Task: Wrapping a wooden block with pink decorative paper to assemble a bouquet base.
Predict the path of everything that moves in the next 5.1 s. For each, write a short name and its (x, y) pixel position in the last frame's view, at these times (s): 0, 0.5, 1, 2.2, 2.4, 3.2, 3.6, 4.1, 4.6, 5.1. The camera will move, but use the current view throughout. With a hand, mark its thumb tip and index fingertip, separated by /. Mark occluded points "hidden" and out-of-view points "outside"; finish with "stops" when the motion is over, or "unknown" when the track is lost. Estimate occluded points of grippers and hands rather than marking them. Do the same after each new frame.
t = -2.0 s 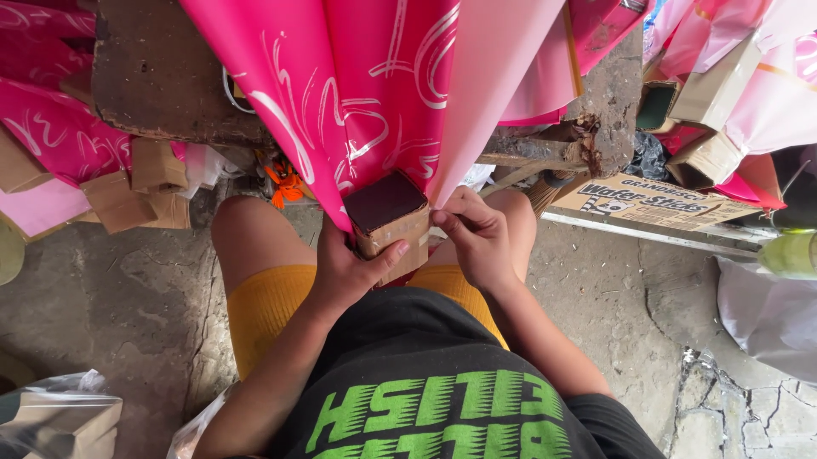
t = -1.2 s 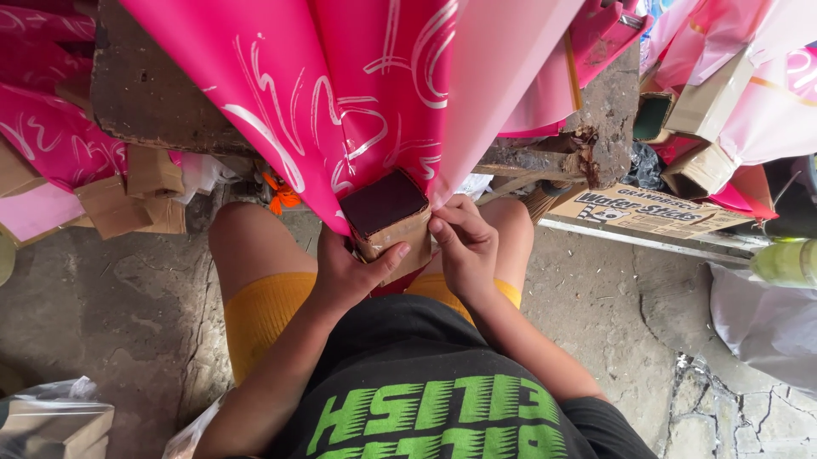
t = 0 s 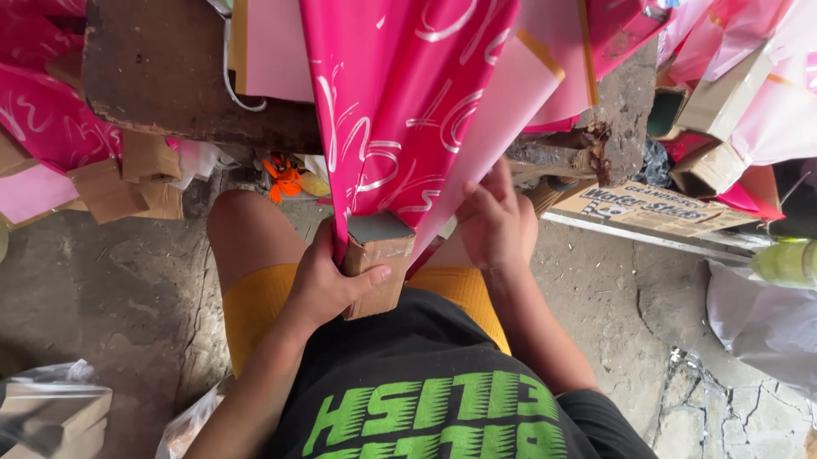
cardboard-covered block with magenta printed paper: (377, 261) (375, 259) (364, 275) (376, 270) (375, 265) (378, 255) (393, 217) (405, 203) (407, 184) (438, 178)
light pink gold-edged paper sheet: (492, 134) (459, 105) (439, 125) (447, 116) (444, 113) (517, 114) (514, 68) (551, 41) outside outside
left hand: (383, 274)/(351, 225) (385, 261)/(356, 217) (368, 273)/(348, 230) (388, 274)/(345, 230) (383, 270)/(343, 225) (390, 280)/(371, 234) (409, 243)/(383, 188) (421, 230)/(399, 173) (422, 208)/(396, 157) (431, 210)/(381, 137)
right hand: (467, 182)/(483, 135) (412, 236)/(412, 219) (412, 220)/(417, 215) (415, 238)/(416, 232) (416, 237)/(412, 236) (417, 252)/(424, 238) (445, 204)/(441, 208) (453, 187)/(456, 184) (440, 196)/(454, 163) (461, 195)/(487, 167)

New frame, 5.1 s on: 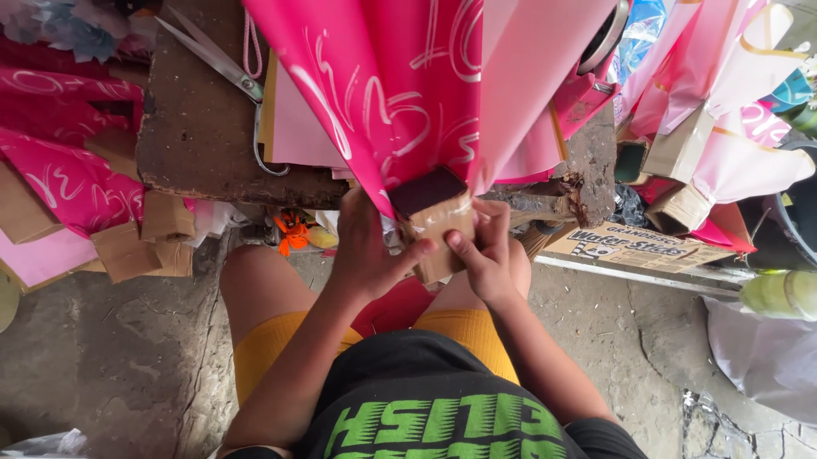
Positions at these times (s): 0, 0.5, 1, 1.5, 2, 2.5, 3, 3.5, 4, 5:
cardboard-covered block with magenta printed paper: (434, 219) (452, 257) (456, 248) (432, 235) (395, 230) (401, 232) (401, 233) stops
light pink gold-edged paper sheet: (523, 77) (478, 116) (495, 99) (514, 111) (490, 116) (500, 119) (495, 120) (486, 123) (492, 122) (495, 117)
right hand: (455, 234)/(476, 209) (473, 269)/(485, 244) (476, 264)/(490, 235) (453, 250)/(473, 223) (434, 225)/(439, 216) (440, 220)/(440, 219) (442, 220)/(439, 223) (440, 226)/(437, 226) (439, 226)/(443, 219) (448, 235)/(442, 235)

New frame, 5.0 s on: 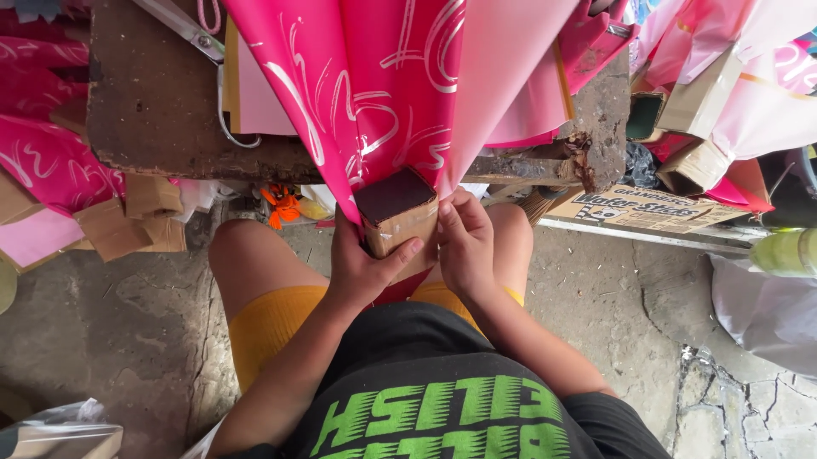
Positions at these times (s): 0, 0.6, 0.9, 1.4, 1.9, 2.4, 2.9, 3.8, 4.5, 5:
cardboard-covered block with magenta printed paper: (398, 217) (400, 221) (407, 219) (444, 168) (506, 216) (486, 198) (475, 196) (557, 250) (576, 233) (655, 198)
light pink gold-edged paper sheet: (500, 74) (481, 70) (493, 72) (519, 32) outside (502, 23) (517, 52) (620, 40) (729, 69) outside
left hand: (415, 240)/(374, 195) (416, 241)/(380, 196) (427, 246)/(384, 198) (599, 230)/(601, 209) (668, 20)/(645, 24) (457, 244)/(468, 264) (439, 219)/(436, 230) (540, 103)/(528, 89) (581, 26)/(565, 35) (440, 149)/(433, 153)
right hand: (448, 210)/(443, 209) (432, 231)/(441, 207) (440, 232)/(450, 210) (472, 197)/(480, 184) (510, 190)/(512, 170) (500, 189)/(509, 156) (505, 191)/(511, 161) (558, 293)/(598, 234) (604, 267)/(648, 222) (698, 219)/(745, 183)

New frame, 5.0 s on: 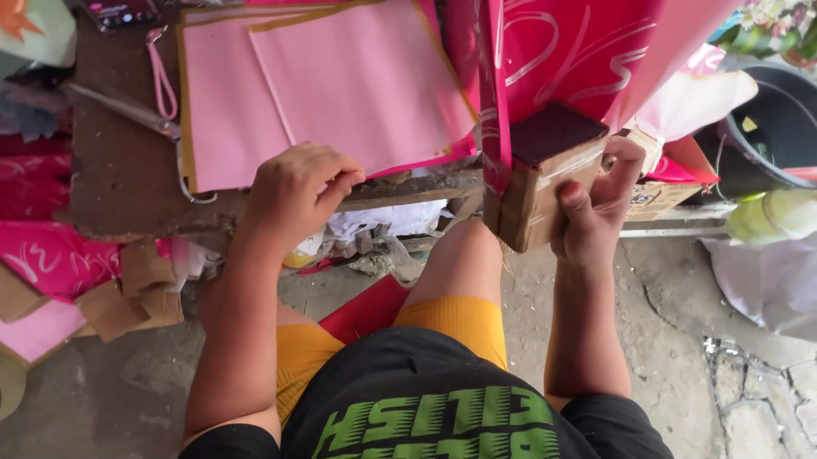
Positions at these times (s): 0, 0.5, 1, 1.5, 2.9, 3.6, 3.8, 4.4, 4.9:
cardboard-covered block with magenta printed paper: (546, 176) (480, 180) (457, 166) (440, 206) (361, 215) (336, 252) (333, 255) (297, 292) (228, 334)
light pink gold-edged paper sheet: (670, 45) (561, 11) (534, 7) (506, 7) (420, 71) (445, 84) (459, 96) (431, 174) (355, 237)
left hand: (360, 173)/(355, 177) (278, 215)/(276, 225) (272, 210)/(276, 182) (324, 197)/(327, 200) (327, 245)/(268, 197) (334, 260)/(275, 201) (329, 273)/(268, 212) (301, 308)/(250, 247) (243, 351)/(187, 282)
right hand: (580, 185)/(615, 148) (513, 176)/(531, 137) (472, 161)/(512, 135) (464, 207)/(481, 146) (366, 228)/(404, 192) (374, 229)/(394, 170) (373, 224)/(385, 205) (472, 173)/(493, 149) (388, 196)/(397, 177)

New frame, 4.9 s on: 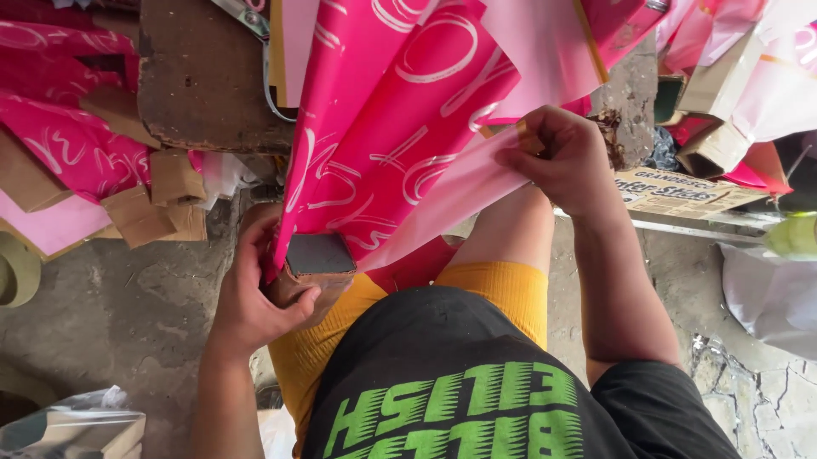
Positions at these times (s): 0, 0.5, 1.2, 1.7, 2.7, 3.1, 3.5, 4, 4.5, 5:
cardboard-covered block with magenta printed paper: (314, 272) (310, 256) (374, 283) (300, 180) (239, 133) (220, 138) (221, 135) stops
light pink gold-edged paper sheet: (453, 191) (374, 89) (287, 91) (279, 13) outside (219, 9) (221, 3) (229, 11) stops
light pink gold-edged paper sheet: (543, 57) (543, 57) (543, 57) (543, 57) (543, 57) (478, 39) (479, 34) (473, 37) (476, 15) (428, 24)
left hand: (326, 291)/(277, 210) (316, 274)/(246, 227) (249, 279)/(252, 228) (257, 201)/(266, 154) (224, 165)/(175, 147) (206, 175)/(184, 159) (202, 186)/(182, 165) (397, 160)/(380, 124) (347, 46)/(349, 36) (312, 69)/(316, 76)
right hand: (503, 153)/(518, 134) (449, 208)/(447, 131) (390, 291)/(371, 213) (300, 171)/(305, 116) (332, 112)/(340, 95) (349, 92)/(368, 93) (355, 73)/(364, 81) (367, 44)/(377, 53) (421, 72)/(416, 63) (411, 152)/(459, 74)

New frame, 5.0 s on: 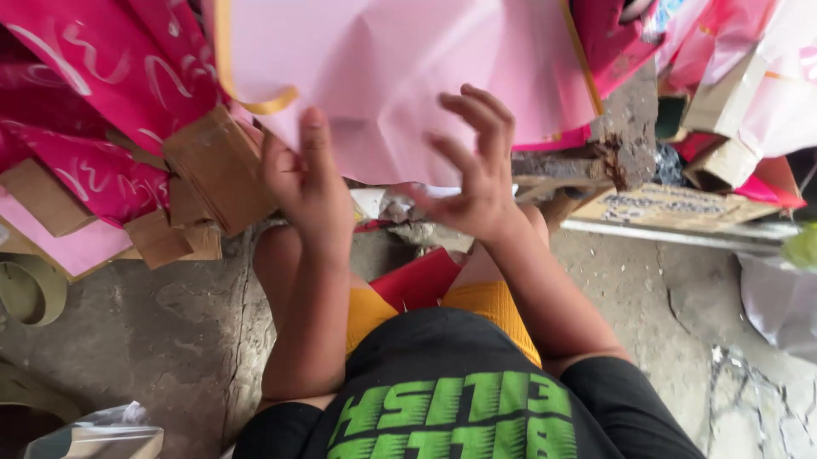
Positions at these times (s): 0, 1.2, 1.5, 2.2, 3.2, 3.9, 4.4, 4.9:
light pink gold-edged paper sheet: (415, 83) (404, 132) (415, 133) (429, 143) (471, 137) (391, 256) (399, 244) (354, 233)
left hand: (312, 120)/(317, 124) (362, 195)/(323, 152) (347, 174)/(323, 131) (418, 179)/(438, 152) (428, 226)/(424, 237) (336, 291)/(349, 291) (355, 294)/(340, 302) (325, 298)/(324, 301)
right hand: (407, 191)/(448, 122) (364, 31)/(351, 30) (460, 131)/(449, 102) (453, 211)/(508, 160) (487, 260)/(483, 226) (427, 217)/(436, 210) (405, 209)/(415, 191) (343, 193)/(353, 175)

